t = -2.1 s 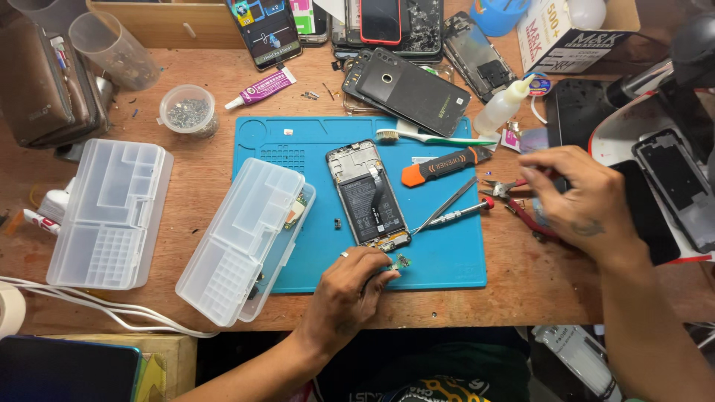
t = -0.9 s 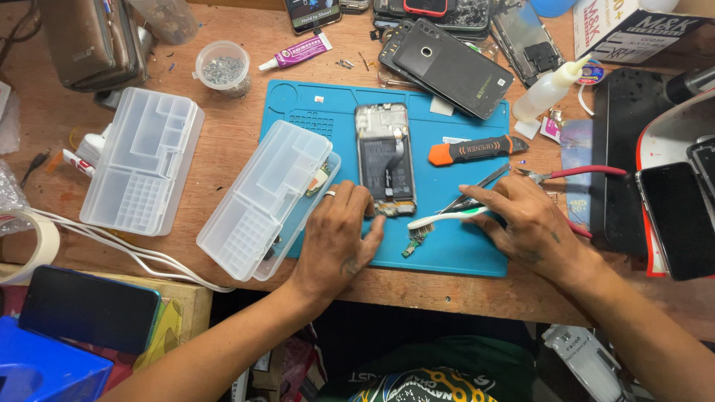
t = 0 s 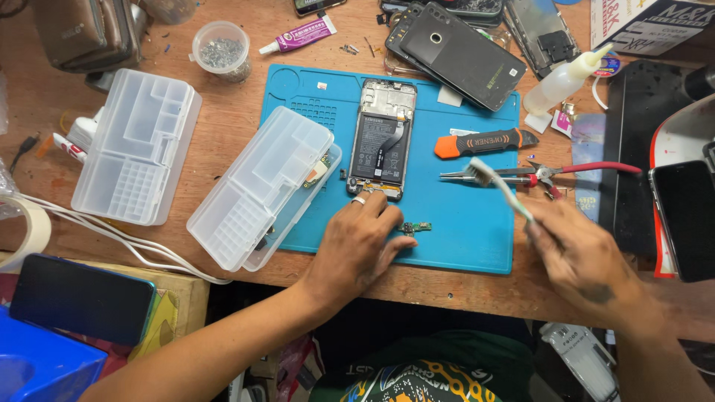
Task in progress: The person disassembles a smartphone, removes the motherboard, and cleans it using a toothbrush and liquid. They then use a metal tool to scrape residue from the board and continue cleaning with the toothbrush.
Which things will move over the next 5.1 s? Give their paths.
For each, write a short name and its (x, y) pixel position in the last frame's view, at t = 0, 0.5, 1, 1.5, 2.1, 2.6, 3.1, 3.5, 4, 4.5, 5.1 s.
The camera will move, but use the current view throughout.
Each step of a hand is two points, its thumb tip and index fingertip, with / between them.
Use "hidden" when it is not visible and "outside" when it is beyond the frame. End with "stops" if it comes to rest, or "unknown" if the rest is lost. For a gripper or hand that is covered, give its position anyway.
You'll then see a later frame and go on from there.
white and green toothbrush: (514, 202) (470, 252) (463, 245) (498, 229) (475, 240) (489, 230) (483, 223) (499, 216) (498, 226) (472, 250) (487, 238)
left hand: (413, 241)/(392, 228) (409, 237)/(400, 229) (411, 235)/(408, 225) stops
right hand: (532, 233)/(520, 202) (500, 288)/(481, 255) (488, 277)/(472, 247) (518, 262)/(506, 232) (508, 271)/(489, 242) (516, 266)/(505, 237) (506, 259)/(489, 230) (519, 251)/(517, 221) (518, 258)/(510, 230) (501, 276)/(487, 247) (515, 268)/(500, 242)

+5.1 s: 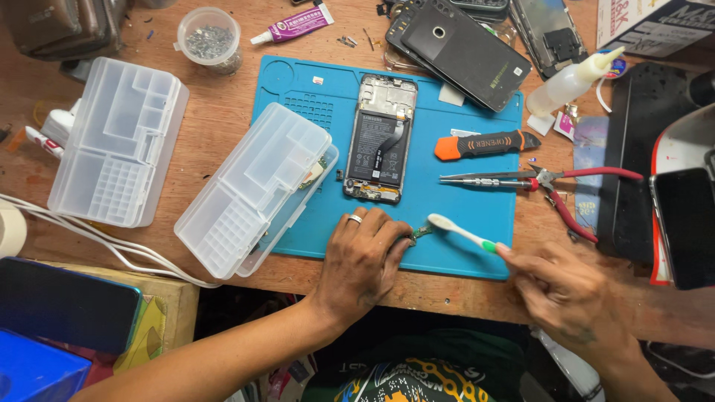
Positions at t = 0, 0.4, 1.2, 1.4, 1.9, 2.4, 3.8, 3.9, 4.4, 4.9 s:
white and green toothbrush: (487, 246) (488, 242) (472, 263) (502, 238) (495, 215) (491, 204) stops
small green circuit board: (420, 232) (418, 232) (414, 231) (417, 228) (413, 219) (417, 226) (402, 229) stops
orange and black opener tool: (487, 144) (487, 144) (487, 144) (487, 144) (487, 144) (487, 144) (488, 145) (487, 151) (482, 161) (482, 161)
metal razor blade: (464, 133) (464, 133) (464, 133) (464, 133) (464, 133) (464, 133) (464, 133) (464, 133) (463, 138) (445, 171)
left hand: (409, 243)/(405, 233) (414, 247)/(404, 235) (409, 240)/(403, 233) (409, 240)/(403, 232) (406, 229)/(403, 218) (405, 231)/(404, 220) (404, 246)/(394, 225) (404, 245)/(391, 224) (403, 242)/(390, 222) (406, 245)/(389, 232)
right hand: (515, 277)/(501, 250) (503, 271)/(500, 242) (497, 283)/(492, 266) (514, 264)/(514, 244) (504, 228)/(508, 210) (437, 234)/(424, 218) (498, 153)/(497, 134) (488, 152)/(489, 134) (474, 142)/(480, 129) (454, 186)/(458, 158)

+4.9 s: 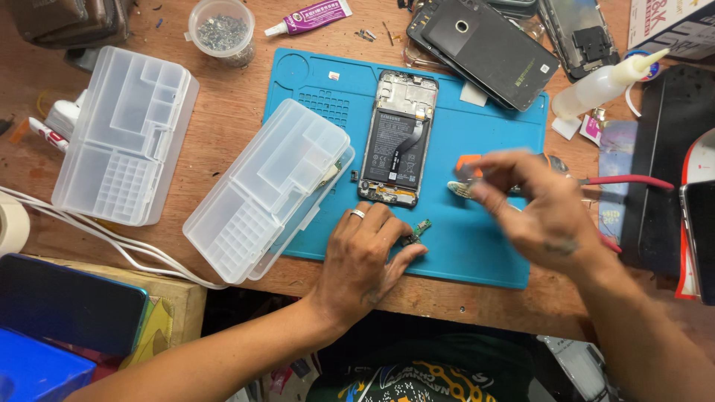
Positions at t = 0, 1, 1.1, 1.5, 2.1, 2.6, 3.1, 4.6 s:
metal razor blade: (467, 176) (431, 226) (430, 227) (431, 227) (430, 226) (430, 226) (431, 226) (428, 234)
left hand: (422, 252)/(405, 238) (422, 255)/(404, 255) stops
right hand: (475, 191)/(480, 162) (440, 238)/(445, 227) (439, 236)/(448, 230) (439, 236)/(449, 228) (439, 235)/(449, 229) (438, 234)/(445, 227) (440, 235)/(447, 226) (437, 240)/(446, 232)

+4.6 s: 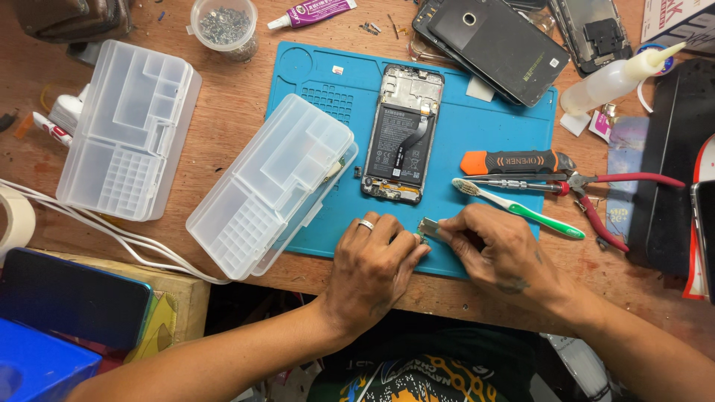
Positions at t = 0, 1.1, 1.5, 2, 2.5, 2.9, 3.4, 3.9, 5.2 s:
small green circuit board: (420, 236) (421, 234) (422, 234) (421, 235) (419, 234) (416, 233) (421, 228) (434, 236) (438, 241)
metal razor blade: (432, 229) (433, 223) (436, 221) (432, 226) (433, 225) (454, 210) (458, 210) stops
left hand: (428, 249)/(406, 252) (427, 249)/(407, 252) (428, 248)/(408, 251) (426, 248)/(407, 252) (426, 250)/(408, 249) (425, 249)/(407, 240) (421, 246)/(411, 228) (431, 252)/(419, 237) (431, 256)/(423, 242)
right hand: (441, 235)/(450, 227) (441, 231)/(451, 224) (441, 231)/(451, 223) (442, 232)/(450, 225) (442, 232)/(449, 223) (463, 218)/(470, 208) (451, 230)/(456, 208) (451, 246)/(444, 228) (458, 250)/(452, 235)

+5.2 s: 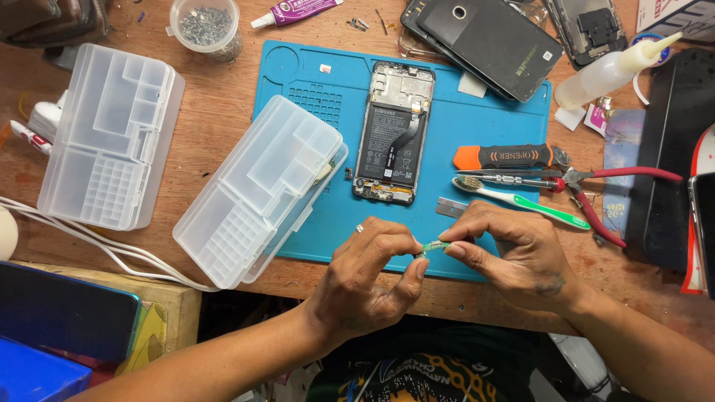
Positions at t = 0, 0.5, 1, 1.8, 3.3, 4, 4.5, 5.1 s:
white and green toothbrush: (521, 201) (521, 201) (521, 201) (520, 208) (529, 231) stops
small green circuit board: (431, 247) (431, 247) (421, 233) (412, 223) (413, 232) (411, 230) (405, 223) (405, 222)
translucent squeeze bottle with needle tip: (603, 76) (603, 76) (603, 76) (603, 76) (603, 76) (624, 79) (507, 194) (494, 196)
left hand: (424, 264)/(415, 250) (425, 264)/(414, 251) (418, 254)/(412, 240) (409, 244)/(405, 226) (409, 257)/(408, 241) (407, 247)/(397, 235) (404, 239)/(394, 226) (405, 238)/(392, 226)
right hand: (453, 255)/(446, 240) (451, 256)/(444, 240) (574, 178)/(575, 160) (526, 211)/(534, 196) (528, 242)/(528, 229) (590, 91)/(641, 54) (505, 212)/(479, 188) (491, 218)/(464, 191)

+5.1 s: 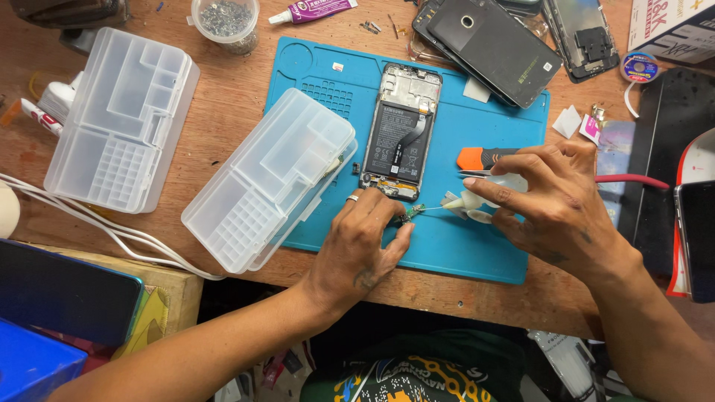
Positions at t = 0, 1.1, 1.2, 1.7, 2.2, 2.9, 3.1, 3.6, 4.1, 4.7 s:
white and green toothbrush: (495, 221) (495, 221) (495, 221) (495, 221) (529, 231) (476, 241) (475, 240) (490, 227) (489, 230) (490, 223)
small green circuit board: (411, 213) (412, 219) (412, 220) (415, 223) (413, 224) stops
translucent squeeze bottle with needle tip: (497, 191) (598, 106) (599, 104) (608, 91) (605, 97) stops
left hand: (410, 229)/(398, 217) (410, 233)/(400, 221) (412, 236)/(397, 222) (413, 240)/(400, 223) (413, 240)/(401, 229) stops
right hand: (491, 215)/(468, 186) (574, 116)/(625, 92) (571, 115)/(619, 93) (579, 97)/(631, 70) (515, 242)/(527, 220) (478, 245)/(495, 251) (479, 247)/(477, 237) (486, 238)/(487, 235) (484, 238)/(484, 234) (480, 231)/(482, 218)

